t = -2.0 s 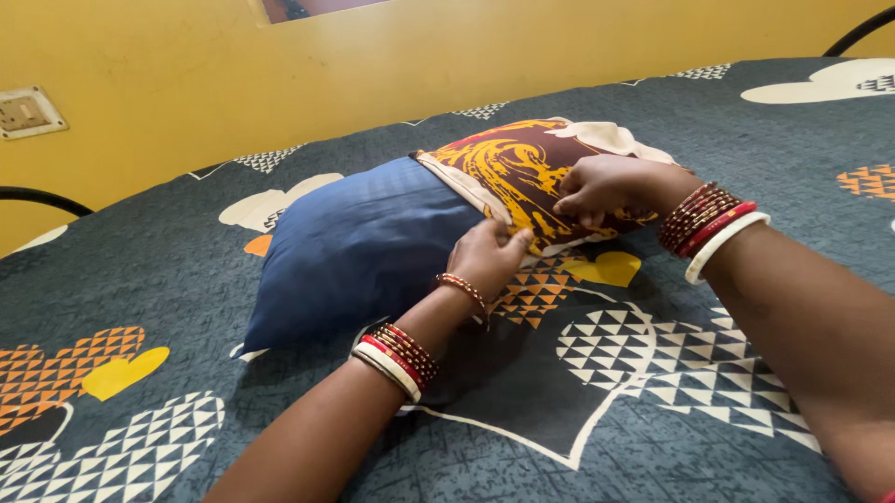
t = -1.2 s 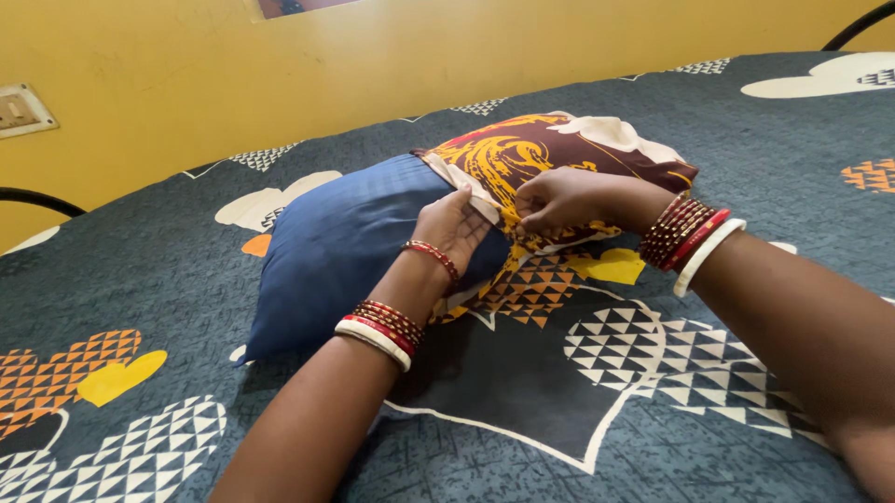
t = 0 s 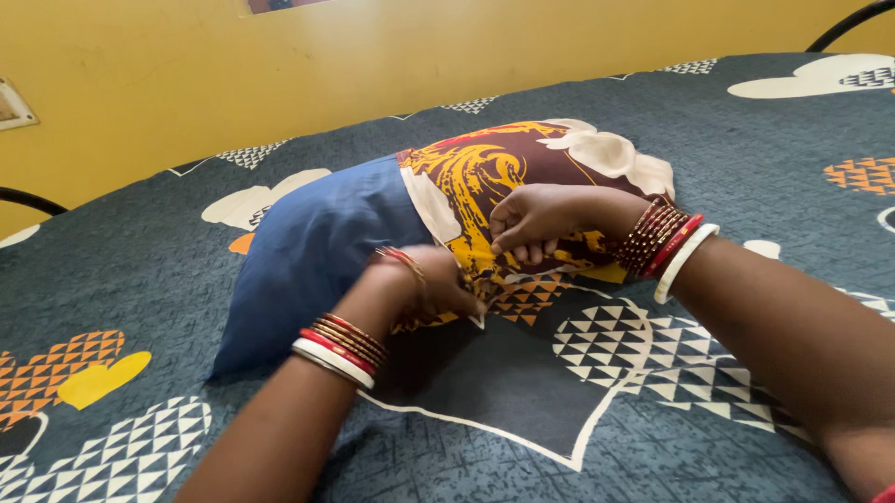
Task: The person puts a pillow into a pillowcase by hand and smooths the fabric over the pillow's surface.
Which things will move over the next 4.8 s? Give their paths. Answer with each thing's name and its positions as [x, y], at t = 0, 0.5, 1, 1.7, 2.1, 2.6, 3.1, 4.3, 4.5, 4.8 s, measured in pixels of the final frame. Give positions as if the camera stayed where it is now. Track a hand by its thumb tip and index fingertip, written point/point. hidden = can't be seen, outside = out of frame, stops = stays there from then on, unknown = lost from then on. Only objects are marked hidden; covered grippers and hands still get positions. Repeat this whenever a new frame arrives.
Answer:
blue pillow: [336, 251] [323, 245] [314, 233] [315, 246] [322, 235] [321, 256] [333, 238] [260, 85] [299, 147] [311, 182]
maroon, yellow and cream patterned pillowcase: [538, 175] [532, 172] [552, 180] [539, 191] [558, 200] [541, 199] [540, 190] [475, 182] [468, 208] [474, 214]
left hand: [478, 314]/[453, 298] [433, 300]/[413, 307] [420, 230]/[408, 219] [436, 248]/[429, 210] [461, 159]/[433, 154] [405, 144]/[400, 140] [525, 238]/[513, 284] [352, 165]/[368, 148] [355, 193]/[383, 187] [407, 228]/[440, 273]
right hand: [495, 251]/[510, 254] [491, 238]/[504, 246] [443, 247]/[473, 241] [436, 266]/[456, 266] [491, 167]/[499, 169] [520, 182]/[525, 179] [588, 152]/[621, 158] [604, 165]/[608, 170] [578, 199]/[581, 182] [573, 214]/[596, 228]

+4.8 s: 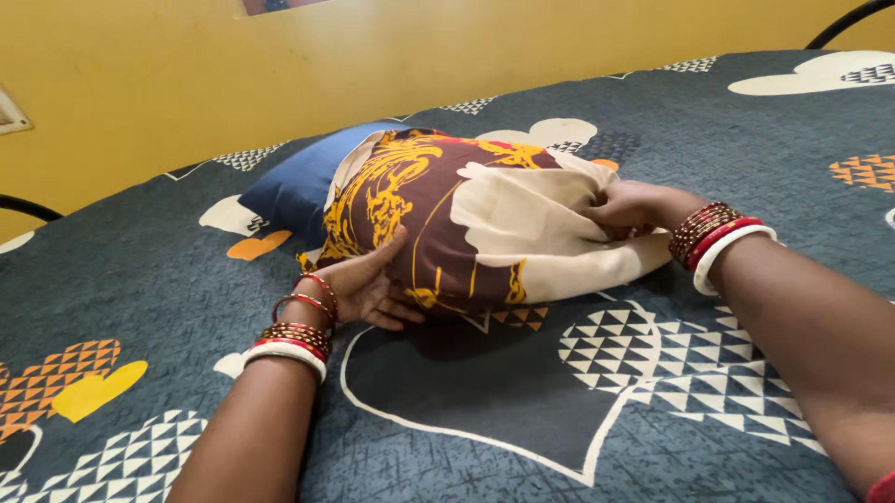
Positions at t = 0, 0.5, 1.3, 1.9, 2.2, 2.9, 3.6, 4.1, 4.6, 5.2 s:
blue pillow: [296, 184] [279, 165] [262, 198] [259, 186] [259, 188] [263, 179] [280, 175] [281, 166] [408, 106] [415, 107]
maroon, yellow and cream patterned pillowcase: [468, 217] [457, 154] [436, 178] [434, 220] [426, 215] [462, 240] [470, 244] [479, 240] [462, 221] [463, 221]
left hand: [398, 232]/[434, 279] [446, 178]/[429, 149] [341, 128]/[376, 183] [384, 223]/[450, 233] [401, 217]/[413, 215] [480, 322]/[470, 356] [353, 199]/[374, 218] [369, 209]/[325, 188] [365, 192]/[352, 175] [421, 268]/[370, 242]
right hand: [571, 215]/[595, 229] [560, 197]/[560, 206] [526, 224]/[526, 241] [535, 273]/[531, 257] [542, 225]/[534, 233] [604, 183]/[592, 175] [548, 175]/[556, 173] [530, 141]/[522, 151] [531, 151]/[550, 151] [560, 235]/[574, 239]

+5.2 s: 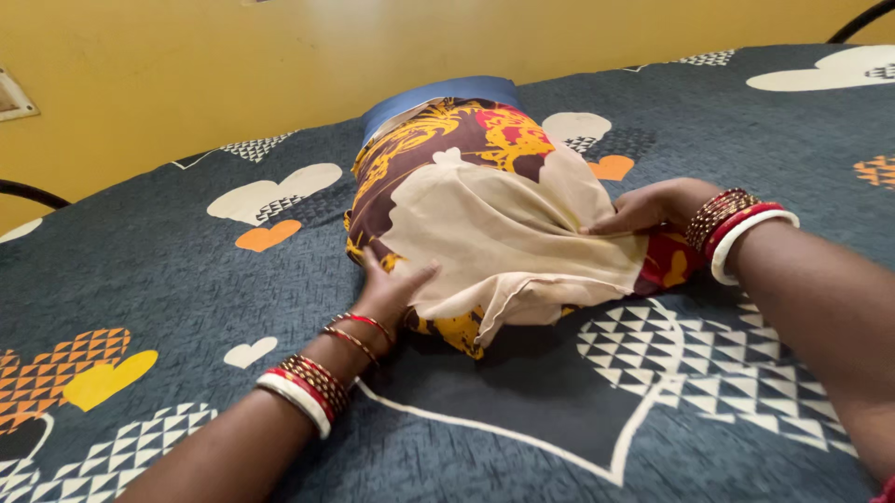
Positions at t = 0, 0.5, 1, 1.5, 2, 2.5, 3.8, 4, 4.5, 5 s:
blue pillow: [434, 92] [431, 91] [433, 84] [433, 75] [436, 85] [438, 83] [400, 106] [401, 107] [398, 101] [388, 109]
maroon, yellow and cream patterned pillowcase: [482, 217] [473, 233] [488, 232] [493, 231] [501, 239] [506, 236] [518, 202] [515, 200] [519, 193] [512, 201]
left hand: [438, 266]/[382, 238] [347, 337]/[360, 322] [445, 200]/[438, 187] [460, 187]/[450, 184] [472, 196]/[465, 195] [464, 192]/[456, 192] [422, 264]/[417, 248] [426, 273]/[416, 258] [396, 242]/[387, 237] [418, 252]/[421, 242]
right hand: [587, 233]/[600, 238] [632, 216]/[647, 217] [582, 189]/[574, 177] [585, 214]/[602, 214] [590, 216]/[605, 218] [606, 208]/[619, 212] [639, 147]/[649, 166] [626, 149]/[644, 121] [465, 196]/[463, 172] [459, 192]/[452, 171]

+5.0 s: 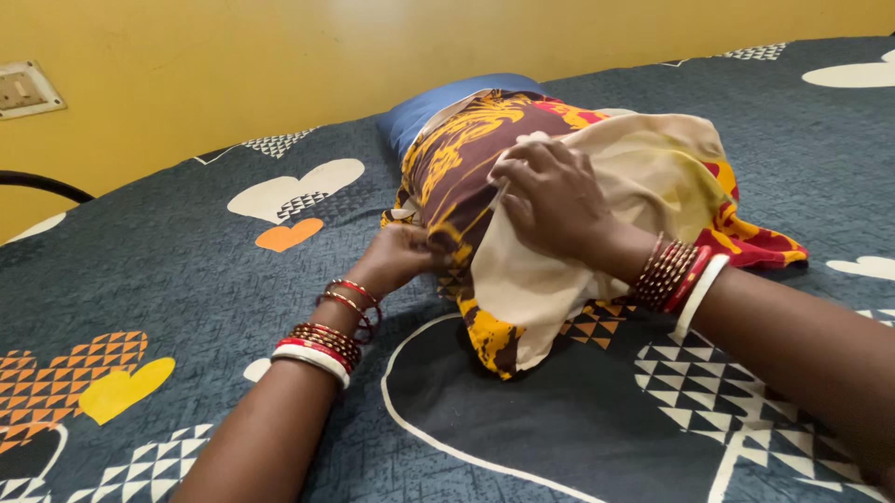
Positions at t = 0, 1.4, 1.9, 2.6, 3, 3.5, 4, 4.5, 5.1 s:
left hand: [452, 261]/[454, 249] [442, 267]/[446, 262] [401, 227]/[403, 225] [468, 250]/[453, 244] [433, 217]/[417, 225] [470, 232]/[468, 225] [487, 251]/[488, 254] [488, 256]/[489, 250] [476, 242]/[482, 247]
right hand: [503, 198]/[497, 175] [514, 201]/[516, 191] [515, 197]/[519, 187] [521, 217]/[520, 207] [536, 191]/[534, 183] [479, 195]/[490, 181] [486, 207]/[490, 207] [489, 226]/[482, 208] [491, 224]/[495, 221]

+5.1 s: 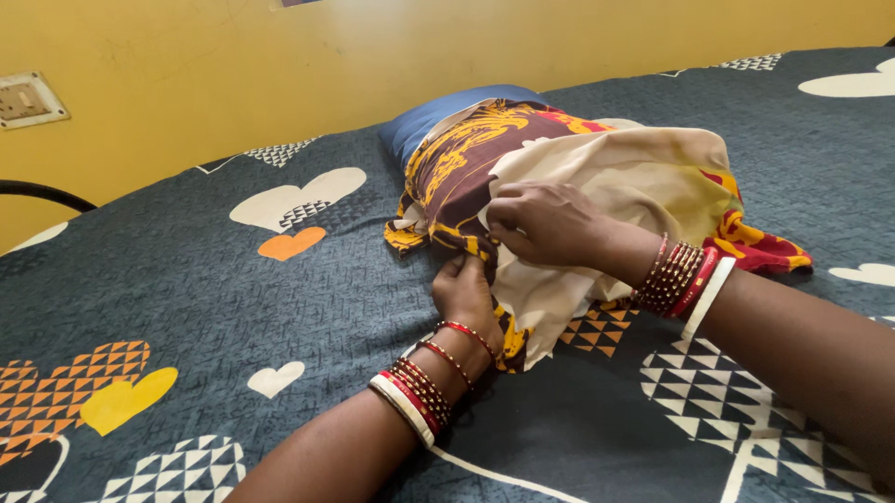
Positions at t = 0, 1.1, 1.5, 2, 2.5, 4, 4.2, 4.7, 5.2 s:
blue pillow: [427, 115] [429, 113] [424, 119] [428, 113] [410, 125] [417, 126] [413, 132] [415, 131] [408, 136]
maroon, yellow and cream patterned pillowcase: [566, 200] [562, 201] [555, 205] [557, 199] [552, 224] [557, 226] [552, 228] [556, 226] [553, 219]
left hand: [479, 247]/[484, 252] [444, 259]/[436, 256] [458, 249]/[446, 234] [427, 244]/[422, 235] [457, 261]/[467, 254] [456, 219]/[441, 217] [461, 212]/[448, 204] [429, 211]/[427, 232] [475, 238]/[478, 224]
right hand: [493, 229]/[497, 226] [499, 249]/[509, 245] [503, 241]/[513, 236] [506, 252]/[514, 248] [527, 187]/[531, 180] [525, 201]/[523, 191] [524, 194]/[530, 189] [509, 239]/[522, 225] [518, 167]/[530, 156]

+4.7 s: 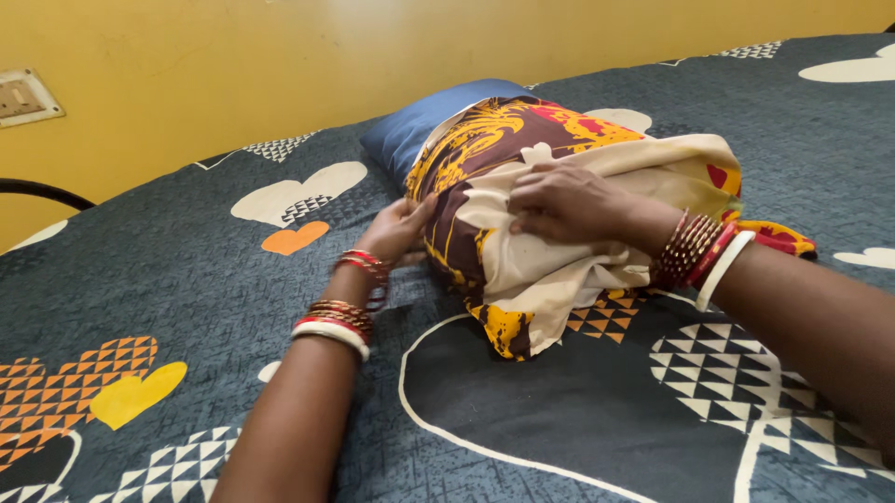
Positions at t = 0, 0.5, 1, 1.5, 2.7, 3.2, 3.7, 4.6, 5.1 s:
blue pillow: [414, 120] [406, 125] [404, 123] [404, 120] [410, 119] [411, 116] [428, 118] [487, 89] [480, 94]
maroon, yellow and cream patterned pillowcase: [557, 217] [555, 209] [558, 205] [555, 203] [555, 212] [557, 206] [555, 212] [504, 210] [481, 221]
left hand: [428, 203]/[426, 224] [475, 229]/[478, 215] [463, 231]/[458, 203] [447, 206]/[454, 189] [422, 184]/[434, 194] [415, 187]/[418, 191] [517, 186]/[498, 176] [422, 247]/[423, 161] [604, 248]/[596, 206]
right hand: [510, 230]/[523, 216] [520, 156]/[532, 145] [493, 217]/[505, 209] [490, 232]/[495, 222] [510, 218]/[507, 205] [507, 221]/[503, 213] [585, 201]/[584, 192] [608, 207]/[607, 221] [642, 239]/[637, 244]

